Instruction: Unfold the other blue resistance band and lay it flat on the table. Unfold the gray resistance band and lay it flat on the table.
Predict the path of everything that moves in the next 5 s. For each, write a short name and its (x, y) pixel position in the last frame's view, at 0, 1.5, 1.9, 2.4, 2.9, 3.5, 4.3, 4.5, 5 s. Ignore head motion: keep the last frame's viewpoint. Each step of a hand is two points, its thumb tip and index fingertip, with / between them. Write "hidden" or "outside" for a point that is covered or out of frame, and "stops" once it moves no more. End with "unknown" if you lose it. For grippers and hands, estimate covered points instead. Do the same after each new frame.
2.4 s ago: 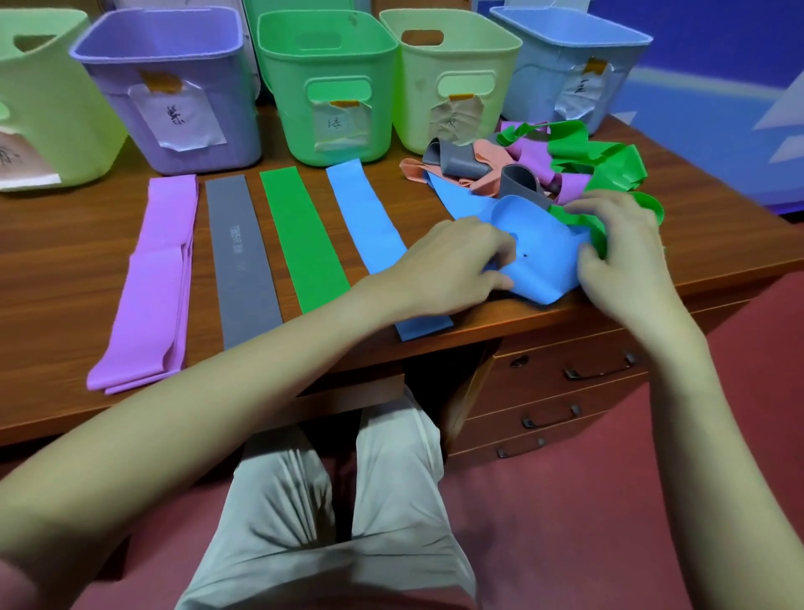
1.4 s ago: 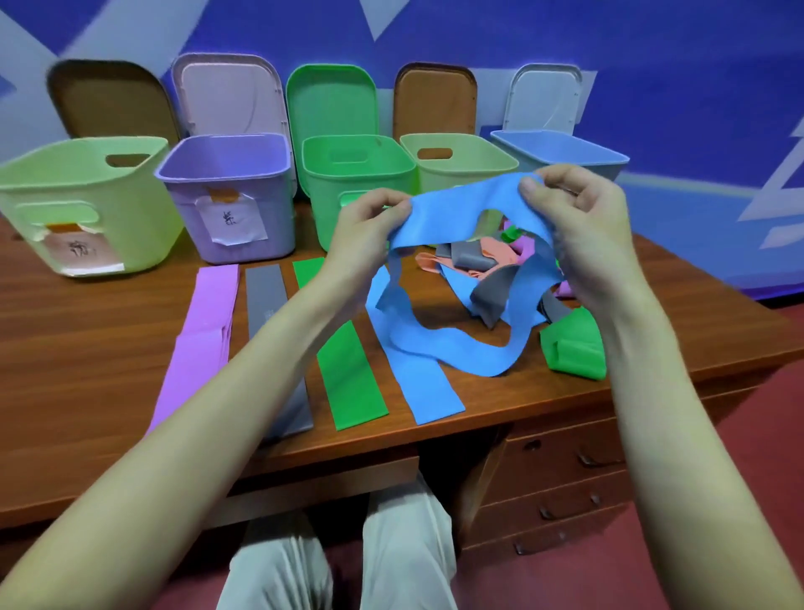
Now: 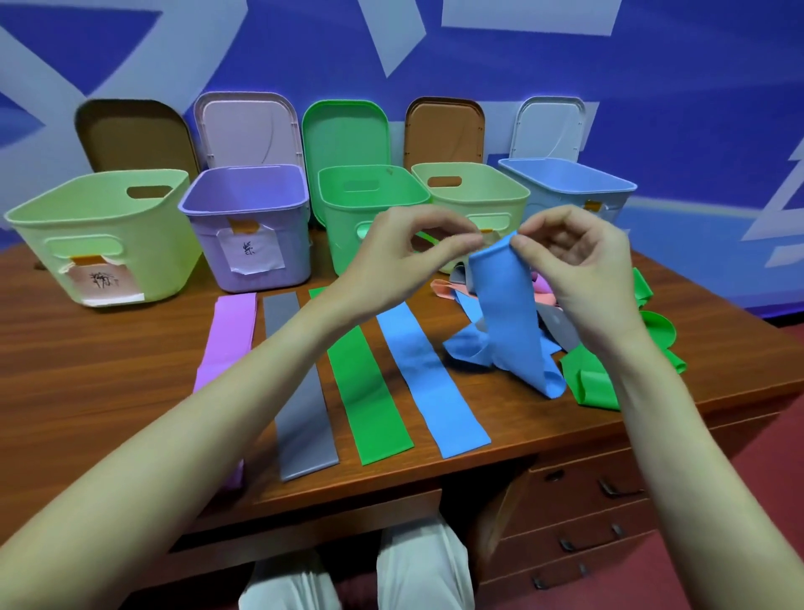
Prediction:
blue resistance band: (509, 308) (432, 248) (423, 249) (399, 238) (423, 298) (420, 350) (421, 362) (422, 363) (432, 380)
left hand: (478, 239)/(476, 241) (338, 125)/(342, 126) (311, 131)/(312, 134) (272, 147)/(275, 148) (304, 216)/(304, 217) (377, 263)/(372, 265) (383, 279)/(378, 281) (384, 289)/(374, 282) (483, 340)/(480, 318)
right hand: (510, 242)/(519, 233) (484, 326)/(471, 303) (495, 335)/(511, 352) (505, 316)/(501, 330) (498, 350)/(504, 310) (463, 403)/(462, 411) (450, 415)/(455, 431) (448, 411)/(449, 434) (534, 339)/(531, 328)

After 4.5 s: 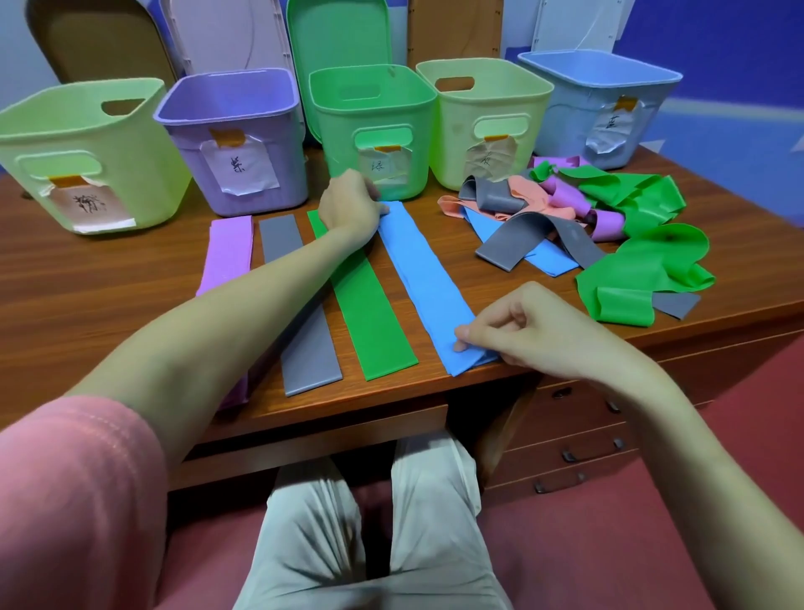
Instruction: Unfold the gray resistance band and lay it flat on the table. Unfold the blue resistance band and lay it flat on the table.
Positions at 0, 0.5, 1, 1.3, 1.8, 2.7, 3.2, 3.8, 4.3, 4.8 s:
blue resistance band: (427, 283) (438, 299) stops
gray resistance band: (528, 233) (528, 233) (536, 229) (538, 213) (512, 122) (189, 296) (100, 329) (129, 337) (153, 331) (153, 331)
left hand: (387, 208)/(376, 201) (493, 257)/(490, 234) (499, 258)/(501, 252) (498, 188)/(494, 198) (417, 69)/(439, 84) (106, 225)/(112, 228) (125, 216)/(125, 217) (147, 241)/(143, 222) (191, 289)/(196, 267) (434, 292)/(434, 280)
right hand: (453, 327)/(454, 350) (548, 255)/(547, 243) (553, 256)/(566, 227) (539, 261)/(566, 211) (550, 210)/(563, 222) (268, 321)/(268, 304) (89, 404)/(100, 405) (102, 410)/(125, 422) (318, 278)/(318, 252) (531, 241)/(515, 218)

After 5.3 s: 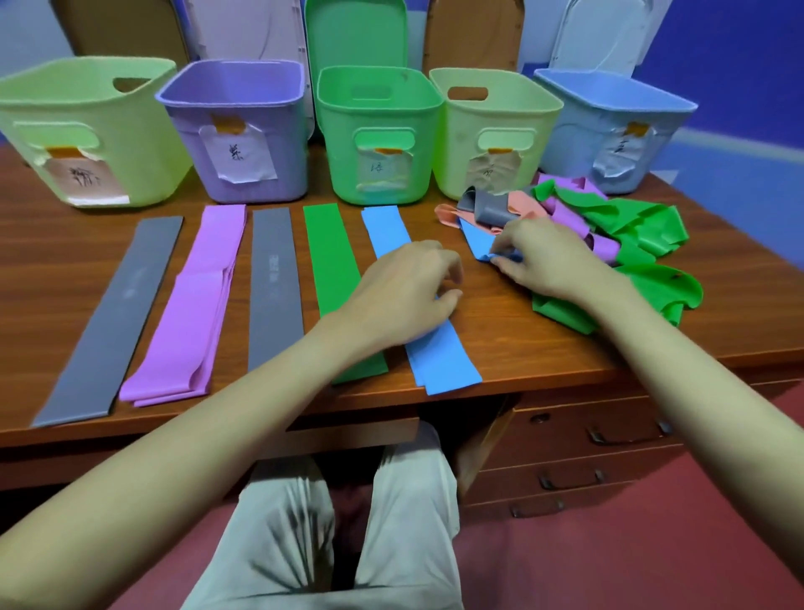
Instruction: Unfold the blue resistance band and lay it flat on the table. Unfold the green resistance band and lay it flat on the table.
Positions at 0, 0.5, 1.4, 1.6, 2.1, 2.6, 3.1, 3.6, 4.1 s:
blue resistance band: (480, 241) (512, 188) (467, 276) (463, 255) (415, 237) (408, 267) (409, 280) (403, 270) (418, 305)
green resistance band: (647, 292) (647, 292) (647, 292) (647, 292) (647, 292) (647, 292) (647, 292) (647, 292) (579, 296)
left hand: (461, 284)/(459, 275) (500, 235)/(462, 197) (455, 297)/(453, 277) (449, 330)/(453, 325) (446, 329)/(457, 310) (446, 344)/(459, 334) (454, 372)/(460, 361) (466, 369)/(459, 344) (551, 320)/(544, 296)
right hand: (494, 256)/(494, 253) (569, 104)/(551, 117) (533, 197)/(539, 188) (506, 190)/(499, 198) (435, 168)/(433, 163) (383, 185)/(385, 185) (384, 205)/(389, 204) (439, 210)/(437, 205) (588, 298)/(589, 287)

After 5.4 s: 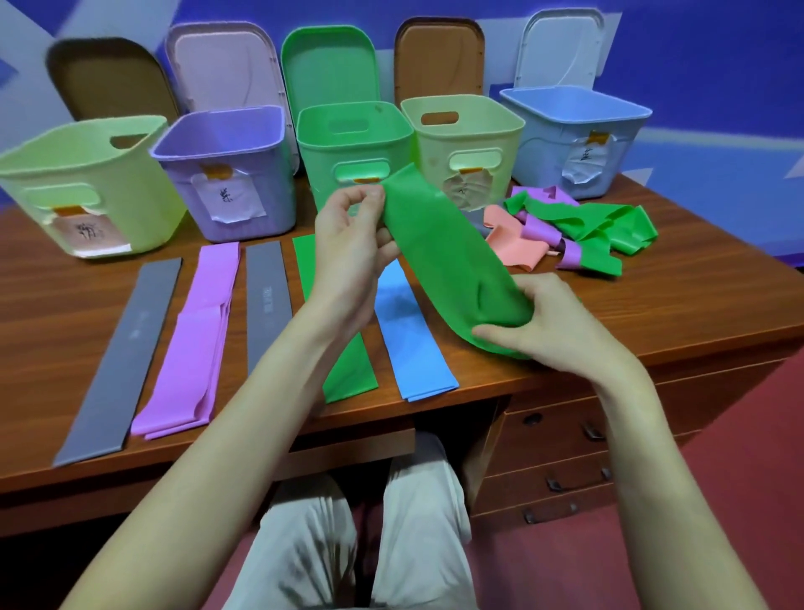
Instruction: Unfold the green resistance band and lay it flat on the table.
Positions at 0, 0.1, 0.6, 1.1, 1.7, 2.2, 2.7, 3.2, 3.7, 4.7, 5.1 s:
green resistance band: (452, 262) (452, 252) (448, 257) (420, 242) (430, 246) (416, 236) (410, 236) (333, 285) (269, 288) (319, 311) (324, 316)
left hand: (378, 190)/(386, 192) (375, 184)/(385, 186) (336, 198)/(352, 200) (299, 206)/(304, 202) (292, 199)/(300, 194) (280, 195)/(289, 185) (292, 208)/(299, 199) (209, 234)/(223, 218) (263, 215)/(248, 195) (299, 235)/(302, 218) (296, 236)/(304, 228)
right hand: (471, 329)/(472, 310) (478, 329)/(472, 296) (561, 307)/(556, 287) (570, 280)/(556, 266) (593, 273)/(571, 251) (595, 287)/(558, 247) (555, 257)/(568, 245) (470, 287)/(462, 271) (335, 325)/(331, 327) (353, 361)/(348, 371) (344, 364)/(350, 372)

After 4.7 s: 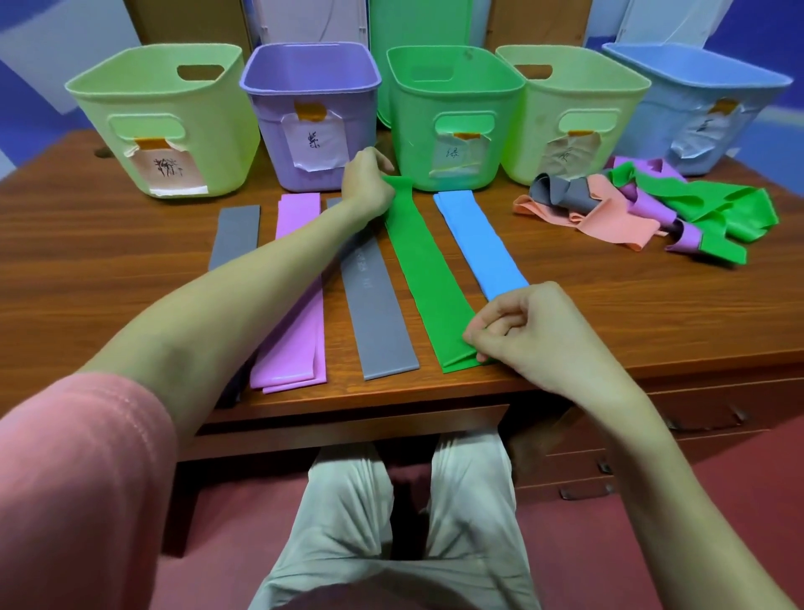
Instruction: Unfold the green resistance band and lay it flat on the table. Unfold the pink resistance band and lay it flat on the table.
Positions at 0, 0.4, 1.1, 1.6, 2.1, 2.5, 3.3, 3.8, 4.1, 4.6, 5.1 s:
green resistance band: (427, 274) (431, 280) (446, 295) stops
pink resistance band: (603, 218) (603, 218) (603, 218) (625, 204) (633, 158) (601, 159) (499, 197) (400, 248) (470, 252) (557, 264) (564, 265)
left hand: (381, 190)/(385, 172) (380, 192)/(387, 183) (517, 210)/(513, 190) (609, 168)/(594, 169) (617, 54)/(618, 70) outside/(593, 19) (354, 96)/(359, 112) (262, 180)/(267, 186) (375, 152)/(377, 154) (499, 172)/(497, 181) (500, 178)/(499, 193)
right hand: (469, 330)/(468, 341) (461, 333)/(467, 342) (594, 239)/(596, 210) (588, 236)/(596, 191) (620, 207)/(631, 205) (601, 222)/(607, 219) (579, 223)/(570, 262) (492, 260)/(496, 280) (557, 278)/(559, 290) (602, 302)/(610, 313) (585, 303)/(599, 308)

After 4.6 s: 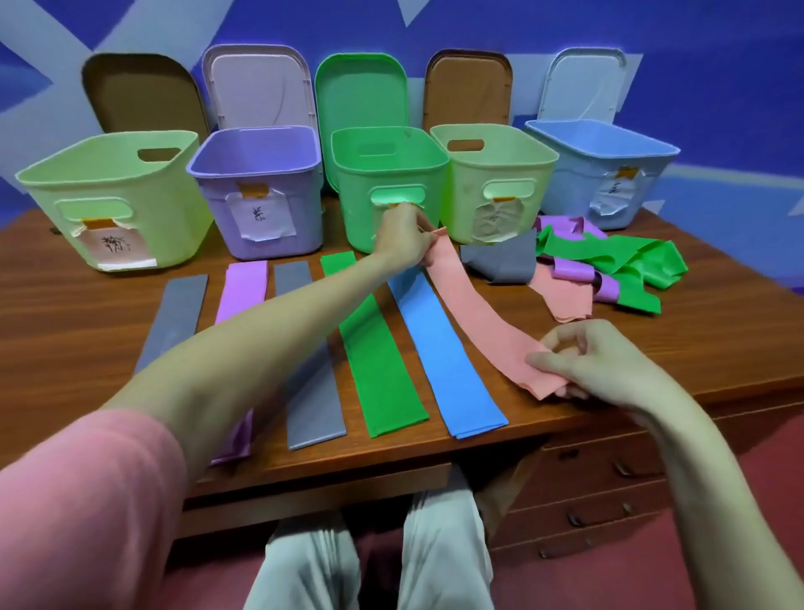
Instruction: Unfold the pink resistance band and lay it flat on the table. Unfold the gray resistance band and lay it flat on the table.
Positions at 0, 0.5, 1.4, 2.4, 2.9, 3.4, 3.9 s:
pink resistance band: (484, 321) (491, 321) (459, 321) stops
gray resistance band: (312, 384) (312, 384) (312, 384) (220, 308) (153, 345) (175, 303) (175, 303)
left hand: (434, 235)/(433, 243) (437, 239)/(439, 253) (368, 247)/(377, 248) (222, 221)/(223, 208) (167, 258)/(172, 251) (199, 266)/(198, 260) (416, 259)/(416, 248)
right hand: (525, 355)/(532, 366) (511, 357)/(524, 361) (418, 368)/(431, 351) (227, 405)/(235, 400) (100, 452)/(122, 445) (159, 417)/(171, 404) (501, 286)/(492, 242)

